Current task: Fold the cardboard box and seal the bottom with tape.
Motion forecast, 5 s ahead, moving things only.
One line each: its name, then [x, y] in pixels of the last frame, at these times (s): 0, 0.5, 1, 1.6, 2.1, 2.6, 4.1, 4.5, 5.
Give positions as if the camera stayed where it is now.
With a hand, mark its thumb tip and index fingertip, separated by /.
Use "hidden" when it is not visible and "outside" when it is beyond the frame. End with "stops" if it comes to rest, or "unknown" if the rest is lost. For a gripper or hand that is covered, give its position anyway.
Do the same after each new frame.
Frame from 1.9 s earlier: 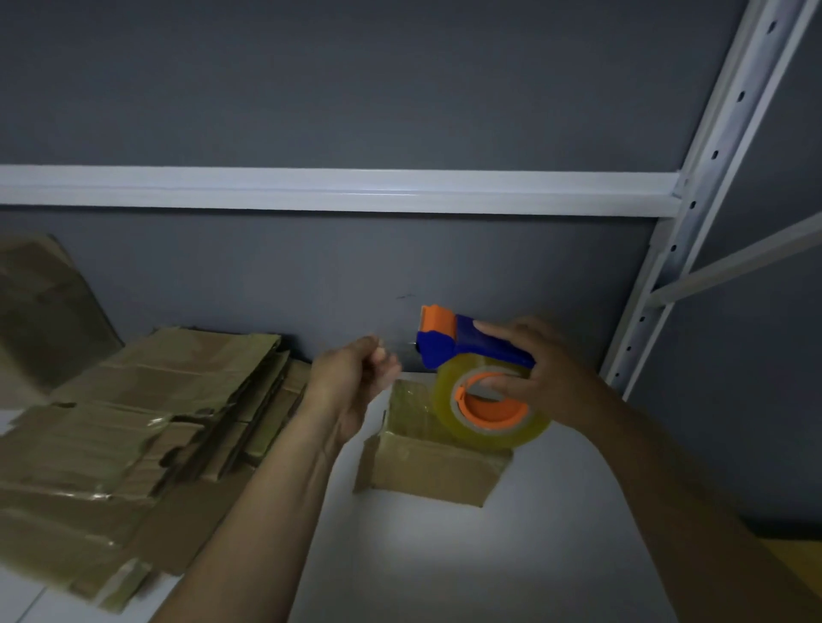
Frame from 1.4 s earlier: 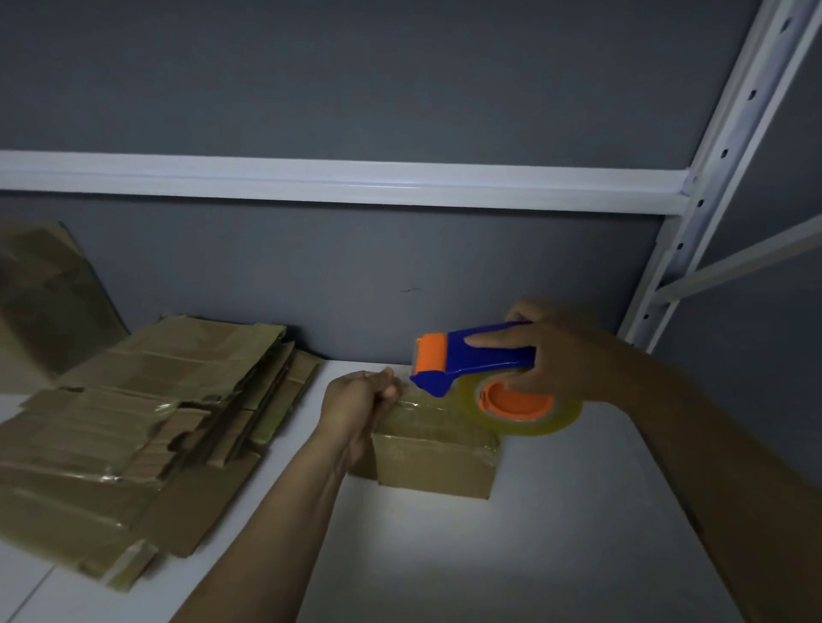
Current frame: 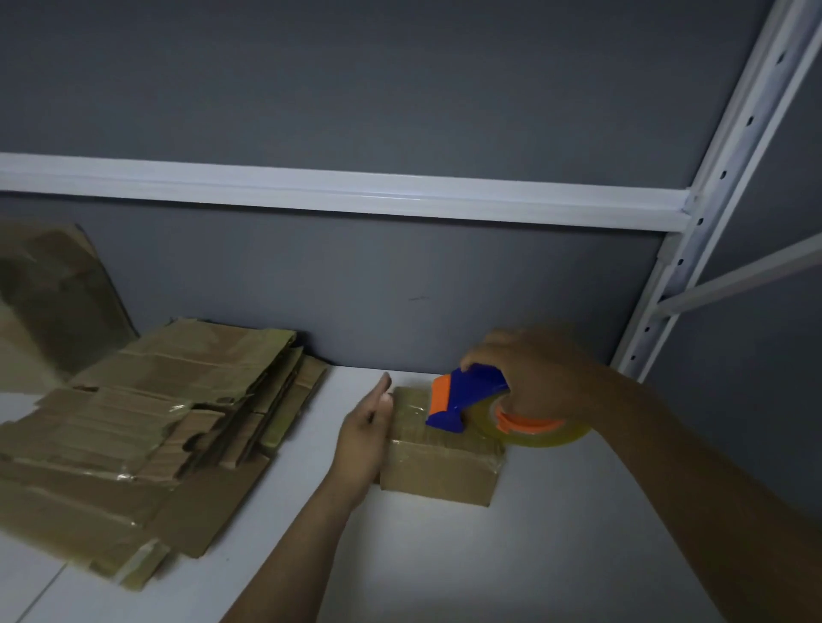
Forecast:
small cardboard box: [439, 447] [447, 452] [423, 443] [439, 441] [467, 451] [469, 460] [392, 459] [394, 474] [455, 452]
blue and orange tape dispenser with tape roll: [503, 403] [515, 401] [551, 422] [546, 449] [581, 493] [562, 490] [579, 508] [579, 508] [568, 508]
left hand: [390, 394]/[381, 373] [448, 466]/[422, 368] [414, 455]/[409, 381] [452, 463]/[447, 385] [449, 463]/[463, 400] [461, 464]/[455, 394] [390, 472]/[392, 388] [377, 501]/[397, 418] [427, 448]/[445, 395]
right hand: [492, 408]/[459, 363] [483, 413]/[466, 367] [517, 414]/[499, 375] [517, 438]/[507, 395] [543, 486]/[539, 432] [518, 450]/[533, 428] [421, 437]/[420, 426] [456, 416]/[460, 440] [567, 461]/[584, 428]

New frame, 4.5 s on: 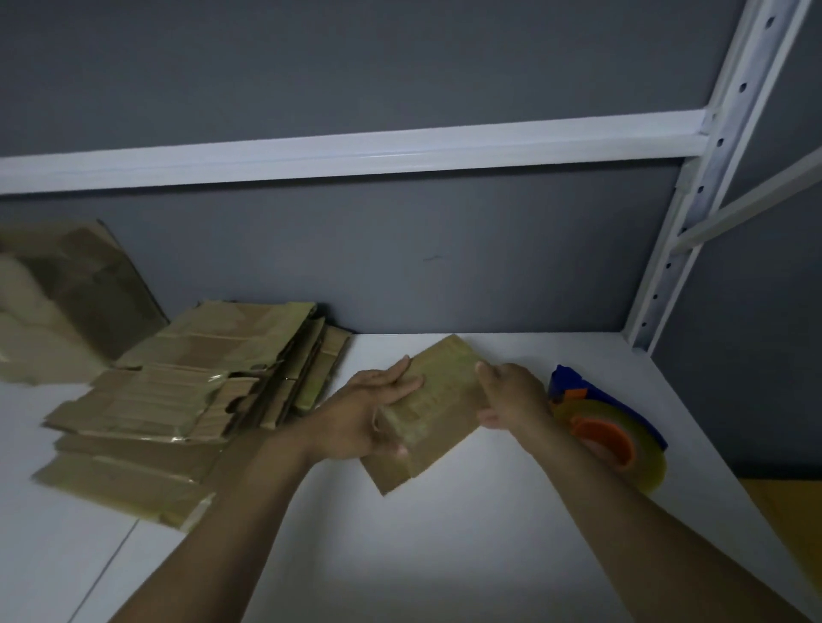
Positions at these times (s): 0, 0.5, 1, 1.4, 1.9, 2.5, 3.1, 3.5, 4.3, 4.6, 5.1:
small cardboard box: [424, 409] [480, 385] [533, 370] [533, 370] [533, 370] [533, 370] [476, 341] [473, 345] [483, 355] [485, 359] [472, 364]
blue and orange tape dispenser with tape roll: [606, 430] [596, 438] [600, 379] [598, 345] [600, 358] [586, 391] [530, 384] [569, 387] [607, 423] [619, 417] [619, 417]
left hand: [410, 447]/[422, 370] [453, 398]/[466, 346] [572, 377]/[542, 345] [528, 287]/[526, 295] [462, 333]/[468, 338] [444, 352]/[448, 375] [466, 418]/[452, 337] [462, 410]/[456, 340] [477, 336]/[464, 328] [472, 352]/[462, 322] [470, 357]/[463, 335]
right hand: [479, 365]/[485, 388] [592, 399]/[608, 366] [597, 376]/[626, 379] [576, 357]/[582, 278] [581, 370]/[576, 301] [566, 392]/[551, 331] [516, 391]/[509, 328] [550, 395]/[538, 335] [588, 404]/[593, 404] [495, 367]/[489, 383] [479, 374]/[481, 390]

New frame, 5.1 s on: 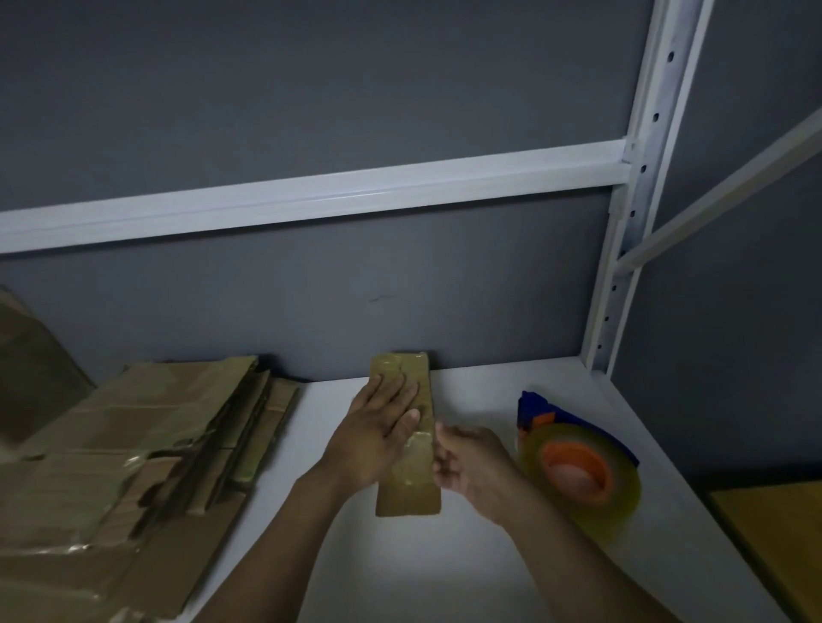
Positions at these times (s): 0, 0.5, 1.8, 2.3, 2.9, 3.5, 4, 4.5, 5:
small cardboard box: [406, 432] [401, 440] [388, 450] [385, 472] [425, 435] [442, 437] stops
blue and orange tape dispenser with tape roll: [577, 462] [577, 462] [577, 462] [577, 462] [572, 469] [550, 406] [528, 422] [570, 430] [546, 442]
left hand: [417, 410]/[414, 379] [386, 401]/[393, 411] [390, 448]/[384, 423] [400, 467]/[371, 382] [460, 456]/[416, 432] [524, 433]/[496, 374] [463, 364]/[466, 371] [373, 407]/[373, 408] [392, 410]/[396, 427]
right hand: [430, 425]/[433, 443] [436, 444]/[410, 407] [411, 445]/[407, 415] [398, 471]/[421, 411] [569, 443]/[571, 407] [553, 416]/[565, 344] [507, 431]/[509, 335] [541, 427]/[516, 352] [519, 445]/[494, 377]

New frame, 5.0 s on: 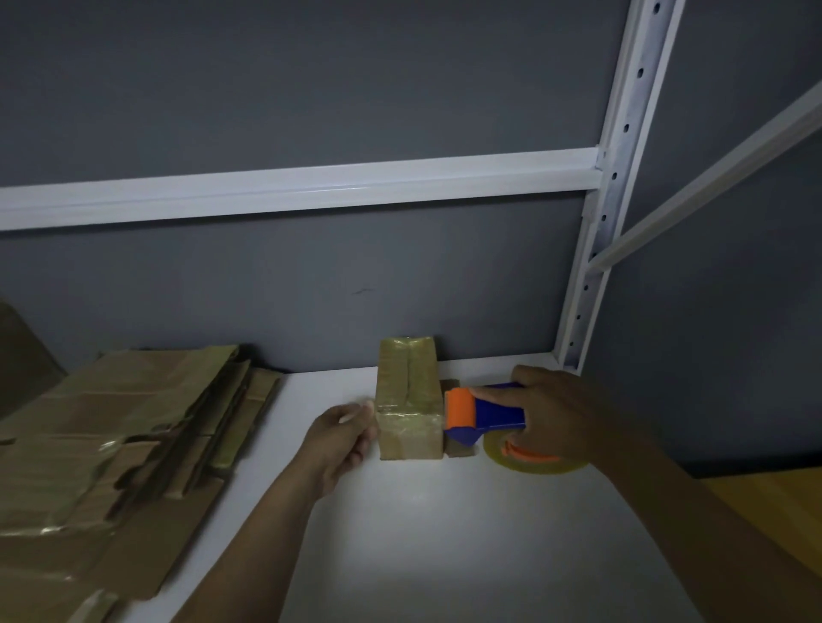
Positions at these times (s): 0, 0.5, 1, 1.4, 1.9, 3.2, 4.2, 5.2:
small cardboard box: [410, 398] [374, 384] [384, 392] [384, 389] [399, 408] [373, 403] [374, 406] [390, 423]
blue and orange tape dispenser with tape roll: [516, 428] [463, 428] [509, 433] [464, 429] [538, 454] [547, 454] stops
left hand: [371, 398]/[375, 415] [403, 455]/[383, 371] [393, 457]/[386, 369] [399, 457]/[389, 367] [406, 473]/[401, 378] [364, 432]/[370, 398] [375, 428]/[369, 402] [375, 432]/[374, 417]
right hand: [492, 432]/[470, 367] [439, 426]/[418, 368] [482, 431]/[461, 371] [445, 425]/[427, 388] [511, 428]/[512, 419] [400, 435]/[393, 388] [407, 428]/[391, 387] [436, 400]/[432, 368]

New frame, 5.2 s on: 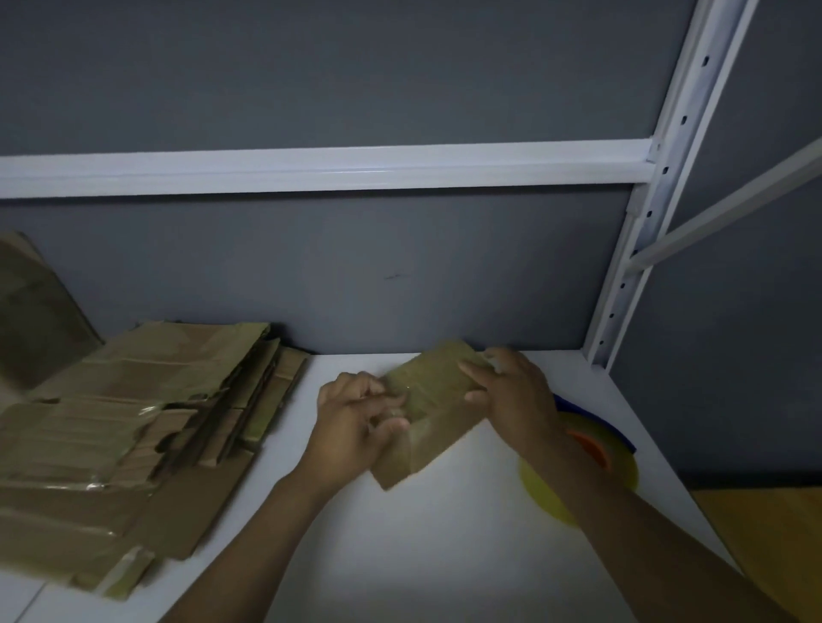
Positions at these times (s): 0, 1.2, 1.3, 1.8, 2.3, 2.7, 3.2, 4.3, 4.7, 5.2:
small cardboard box: [428, 406] [453, 402] [453, 402] [453, 402] [453, 402] [431, 382] [423, 379] [424, 382] [421, 396] [417, 396]
blue and orange tape dispenser with tape roll: [581, 456] [552, 404] [544, 411] [554, 407] [552, 408] [519, 409] [520, 411] [557, 437] stops
left hand: [407, 415]/[405, 400] [474, 358]/[493, 370] [460, 335]/[485, 372] [424, 369]/[425, 379] [403, 373]/[399, 402] [398, 364]/[377, 346] [427, 433]/[423, 352] [422, 364]/[418, 347] [424, 373]/[422, 353] [381, 405]/[411, 381]
right hand: [466, 389]/[464, 356] [536, 404]/[537, 325] [523, 413]/[518, 333] [539, 405]/[521, 340] [531, 404]/[512, 347] [501, 407]/[484, 349] [502, 408]/[482, 350] [534, 393]/[535, 402] [444, 388]/[433, 390] [440, 416]/[421, 372]

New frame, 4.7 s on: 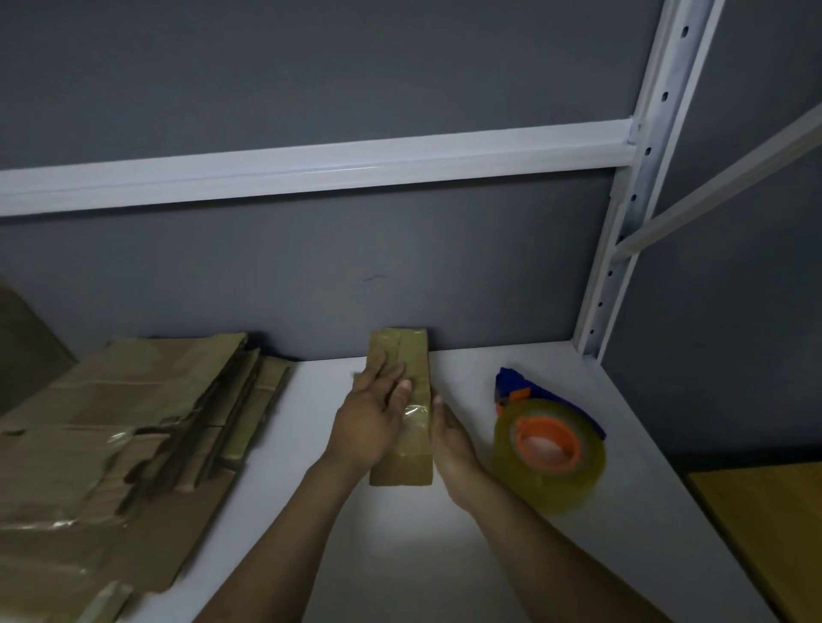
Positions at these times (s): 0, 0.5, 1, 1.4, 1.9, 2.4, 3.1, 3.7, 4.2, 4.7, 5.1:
small cardboard box: [402, 406] [395, 408] [393, 408] [392, 407] [391, 441] [379, 439] [375, 451] [371, 406] [383, 428] [366, 426] [369, 428]
left hand: [406, 379]/[404, 357] [363, 415]/[392, 390] [393, 428]/[390, 393] [390, 419]/[386, 393] [398, 460]/[401, 400] [405, 438]/[373, 384] [385, 455]/[341, 404] [355, 414]/[325, 407] [349, 414]/[344, 391] [349, 409]/[345, 445] [370, 418]/[331, 376]
right hand: [429, 393]/[419, 393] [425, 423]/[403, 378] [408, 411]/[404, 387] [418, 418]/[404, 384] [461, 399]/[420, 389] [395, 409]/[406, 370] [426, 412]/[424, 437] [428, 428]/[448, 383] [455, 393]/[450, 418] [441, 420]/[437, 418] [437, 428]/[431, 401]

